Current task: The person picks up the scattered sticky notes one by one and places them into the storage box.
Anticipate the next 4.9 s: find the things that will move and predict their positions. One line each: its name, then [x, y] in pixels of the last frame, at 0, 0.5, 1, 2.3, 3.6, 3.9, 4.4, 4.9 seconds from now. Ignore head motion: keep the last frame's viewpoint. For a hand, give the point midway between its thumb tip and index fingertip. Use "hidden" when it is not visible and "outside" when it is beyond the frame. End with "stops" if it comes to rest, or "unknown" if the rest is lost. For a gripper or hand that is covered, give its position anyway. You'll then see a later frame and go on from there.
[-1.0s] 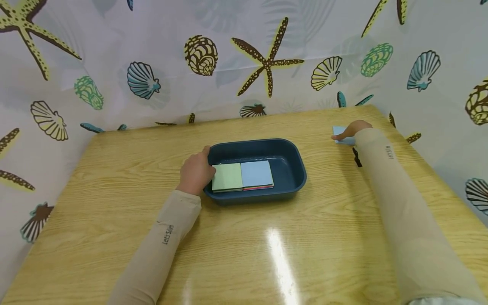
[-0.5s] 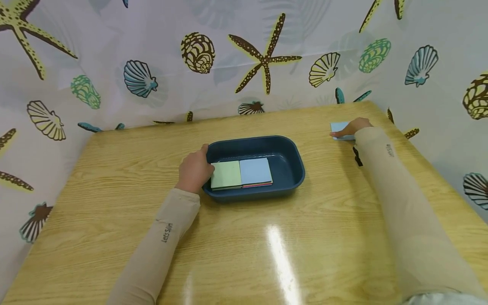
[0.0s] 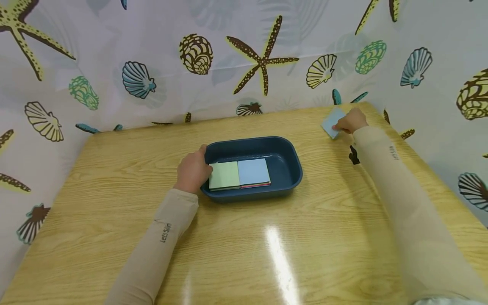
light blue sticky note pad: [334, 123] [302, 115] [275, 135] [253, 168] [253, 171] [252, 169] [252, 164] hidden
right hand: [333, 130] [309, 110] [280, 127] [257, 154] [289, 153] [292, 155] [292, 150] unknown

